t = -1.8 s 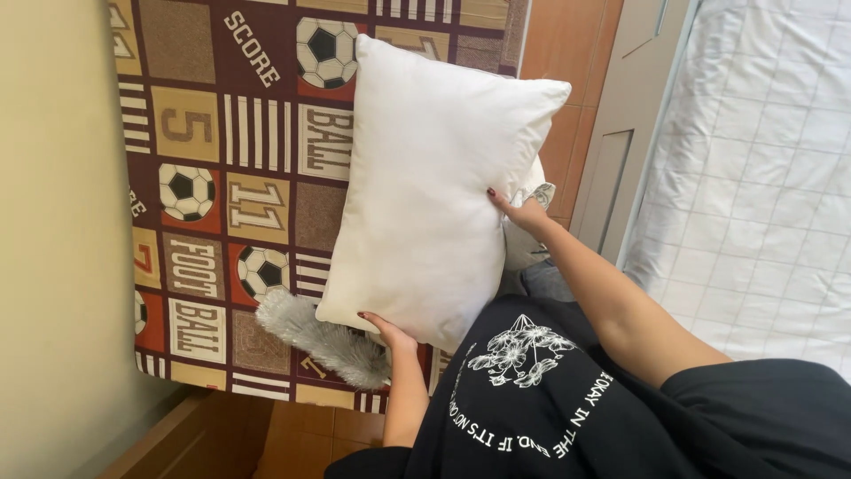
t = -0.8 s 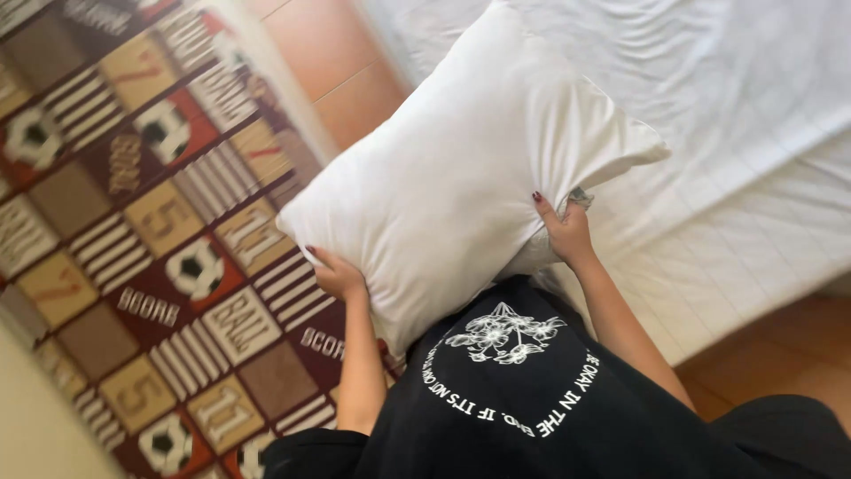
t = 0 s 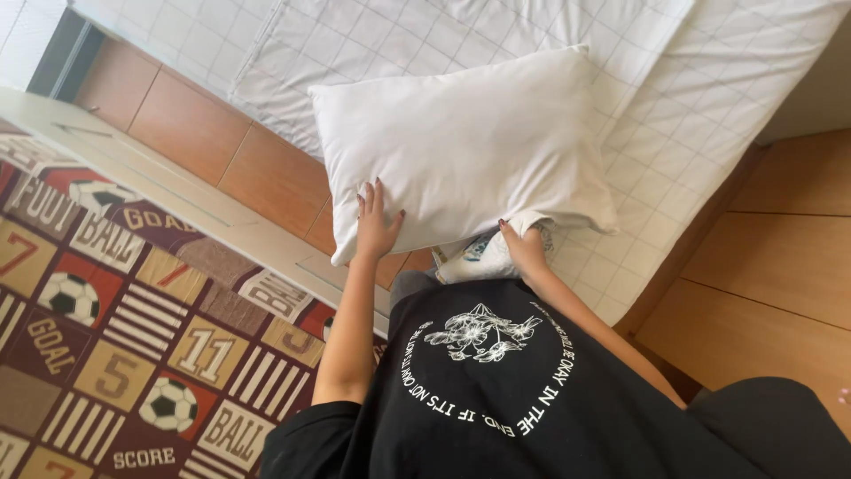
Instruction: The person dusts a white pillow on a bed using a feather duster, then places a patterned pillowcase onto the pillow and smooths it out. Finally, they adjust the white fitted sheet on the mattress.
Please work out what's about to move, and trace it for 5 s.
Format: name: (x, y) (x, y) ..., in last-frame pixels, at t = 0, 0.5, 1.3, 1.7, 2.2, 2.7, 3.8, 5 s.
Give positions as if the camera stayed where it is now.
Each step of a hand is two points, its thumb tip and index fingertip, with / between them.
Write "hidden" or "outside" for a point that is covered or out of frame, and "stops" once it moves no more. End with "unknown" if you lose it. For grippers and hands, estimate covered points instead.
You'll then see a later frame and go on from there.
white pillow: (459, 153) (431, 211) stops
patterned pillowcase: (485, 253) (369, 280) (190, 279) (209, 303) (307, 262) (262, 307) (234, 412) (305, 267)
left hand: (404, 215)/(374, 180) (329, 234)/(338, 214) (223, 339)/(170, 339) (288, 374)/(137, 390) (263, 317)/(267, 301) (65, 400)/(108, 380) outside (225, 366)/(228, 363)
right hand: (502, 223)/(507, 224) (357, 352)/(354, 346) (164, 224)/(155, 224) (205, 238)/(199, 229) (300, 285)/(292, 236) (368, 144)/(362, 137) (314, 364)/(273, 346) (393, 196)/(391, 191)

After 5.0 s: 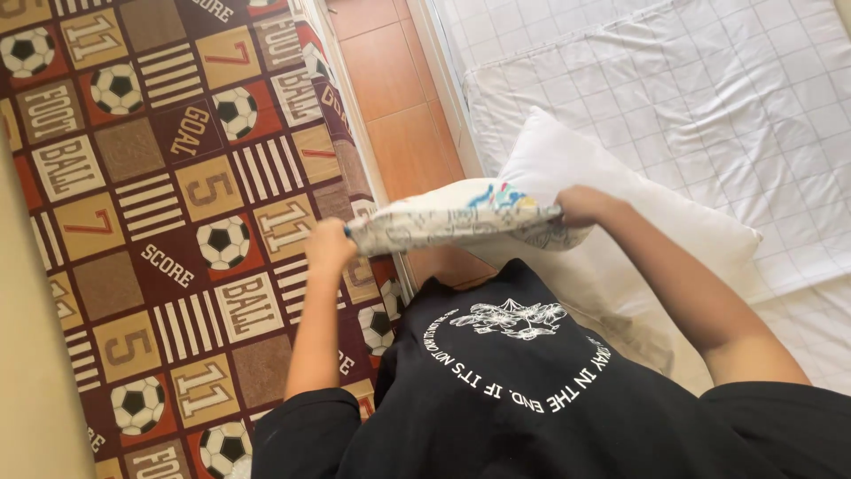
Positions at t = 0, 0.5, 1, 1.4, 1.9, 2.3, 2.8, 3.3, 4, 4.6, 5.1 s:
patterned pillowcase: (459, 220) (438, 176) (435, 147) (430, 165) (453, 203) (466, 206) (577, 66) (632, 187) (574, 195) (590, 167) (690, 182)
left hand: (341, 241)/(342, 242) (325, 155)/(339, 165) (390, 279)/(389, 280) (324, 113)/(309, 69) (394, 309)/(400, 307) (379, 180)/(387, 154) (353, 118)/(345, 35) (471, 185)/(476, 180) (487, 171)/(465, 151) (576, 216)/(562, 170) (635, 81)/(625, 91)
right hand: (563, 222)/(561, 218) (557, 69)/(547, 80) (570, 224)/(543, 205) (602, 54)/(592, 19) (591, 267)/(579, 264) (616, 148)/(597, 124) outside outside (567, 270)/(578, 223) (653, 177)/(651, 174) outside

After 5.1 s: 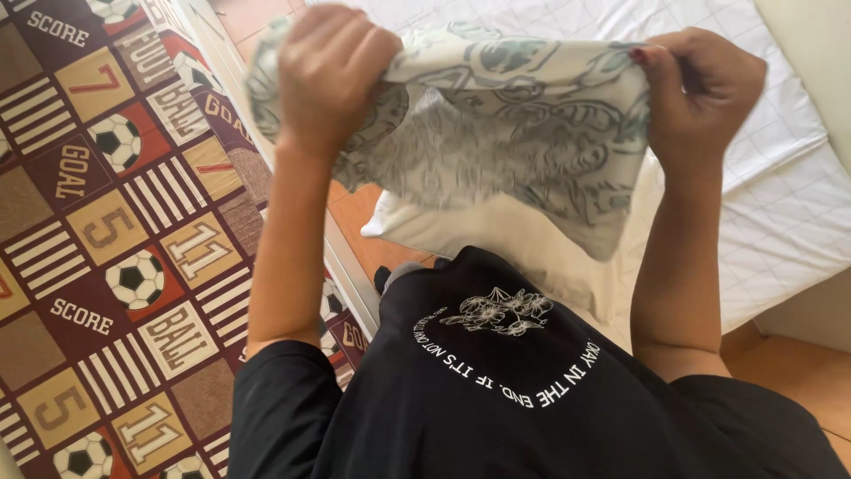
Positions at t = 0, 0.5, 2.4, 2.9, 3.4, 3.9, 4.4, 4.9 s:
white pillow: (545, 250) (545, 250) (545, 250) (545, 250) (545, 250) (545, 250) (545, 250) (485, 182)
patterned pillowcase: (485, 126) (538, 137) (463, 114) (378, 83) (298, 28) (366, 86) (319, 55) (381, 107)
right hand: (647, 49)/(637, 60) (725, 72)/(700, 107) unknown

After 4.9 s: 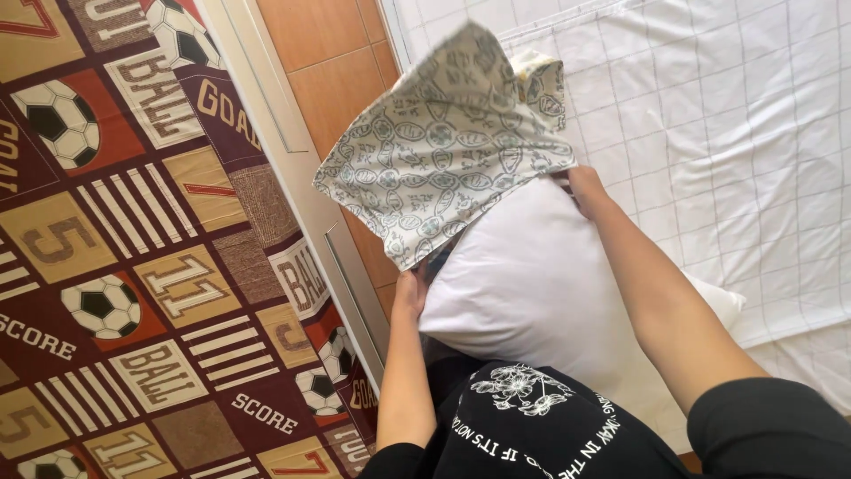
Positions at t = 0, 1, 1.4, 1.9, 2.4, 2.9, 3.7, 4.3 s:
white pillow: (552, 286) (579, 285) (578, 276) (596, 283) (595, 294) (565, 300) (634, 355) (623, 346)
patterned pillowcase: (445, 146) (443, 165) (442, 172) (458, 178) (443, 206) (464, 217) (521, 263) (569, 350)
left hand: (401, 257)/(413, 246) (414, 289)/(425, 281) (413, 289)/(427, 281) (466, 306)/(477, 296) (493, 324)/(481, 317) (480, 304)/(468, 304) (615, 292)/(616, 280) (656, 401)/(677, 388)
right hand: (561, 163)/(551, 169) (439, 319)/(431, 298) (444, 296)/(452, 281) (490, 280)/(493, 277) (467, 289)/(460, 264) (583, 212)/(607, 193) (609, 345)/(624, 323) (597, 322)/(622, 306)

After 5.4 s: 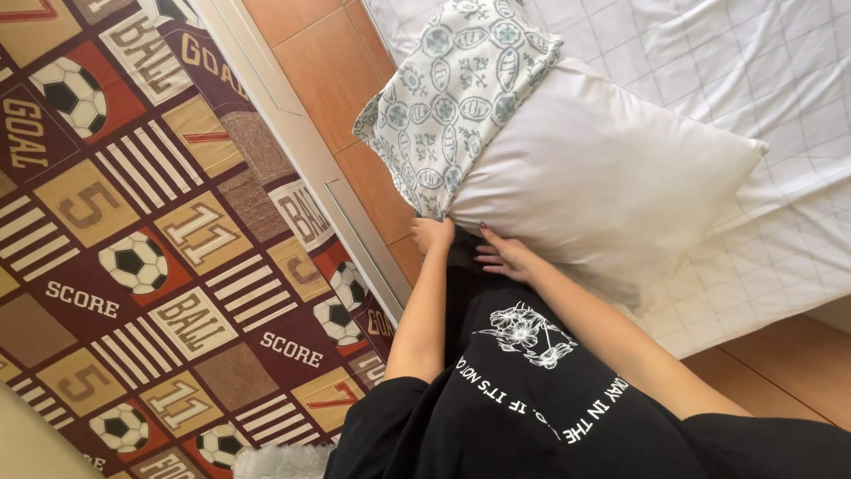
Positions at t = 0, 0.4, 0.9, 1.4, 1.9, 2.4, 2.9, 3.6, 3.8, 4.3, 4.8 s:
white pillow: (592, 180) (593, 170) (614, 163) (593, 164) (590, 187) (615, 197) (683, 221) (646, 182) (630, 165) (613, 158) (627, 139)
patterned pillowcase: (452, 106) (453, 100) (449, 100) (441, 124) (465, 115) (499, 87) (501, 119) (509, 121) (469, 110) (477, 113) (473, 94)
left hand: (443, 216)/(416, 215) (454, 221)/(446, 226) (492, 215)/(481, 223) (507, 246)/(498, 244) (477, 251)/(482, 237) (548, 125)/(524, 116) (599, 167)/(588, 168) (522, 196)/(503, 194) (478, 226)/(460, 224) (507, 235)/(481, 222) (522, 209)/(518, 193)
right hand: (483, 229)/(481, 236) (486, 223)/(482, 224) (506, 190)/(500, 201) (500, 222)/(498, 226) (585, 75)/(616, 53) (606, 140)/(610, 132) (595, 197)/(605, 163) (597, 145)/(615, 112) (571, 227)/(576, 205) (543, 206)/(528, 215) (554, 184)/(544, 178)

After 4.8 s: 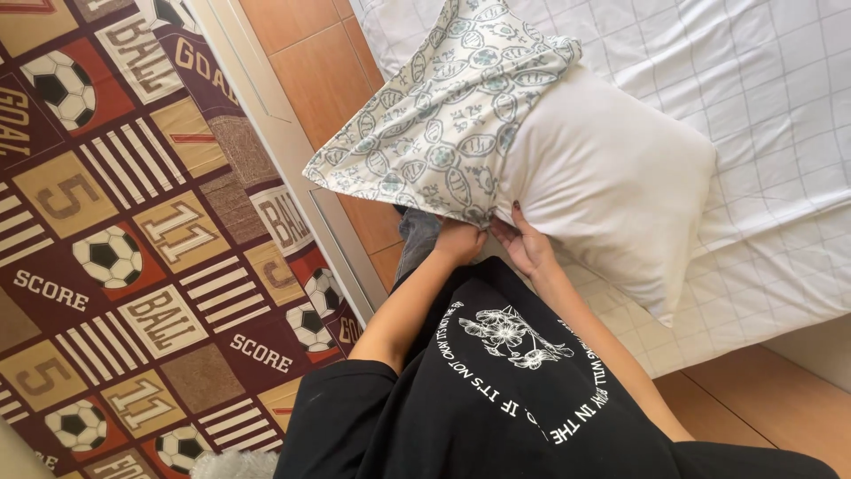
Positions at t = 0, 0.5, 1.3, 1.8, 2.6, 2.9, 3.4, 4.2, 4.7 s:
white pillow: (585, 173) (583, 178) (576, 178) (555, 189) (571, 197) (578, 199) (554, 192) (563, 200) (578, 193)
patterned pillowcase: (445, 120) (443, 130) (446, 126) (442, 120) (440, 124) (459, 144) (451, 145) (393, 115) (375, 151)
left hand: (487, 231)/(484, 216) (546, 265)/(540, 268) (519, 202)/(484, 162) (461, 219)/(461, 201) (520, 152)/(520, 141) (566, 175)/(561, 171) (469, 243)/(449, 222) (398, 217)/(386, 224) (436, 234)/(441, 250)
right hand: (517, 210)/(509, 203) (506, 197)/(497, 194) (490, 251)/(490, 237) (614, 127)/(628, 109) (521, 201)/(538, 157) (533, 181)/(555, 152) (647, 236)/(663, 263) (610, 260)/(608, 245) (679, 205)/(670, 179)

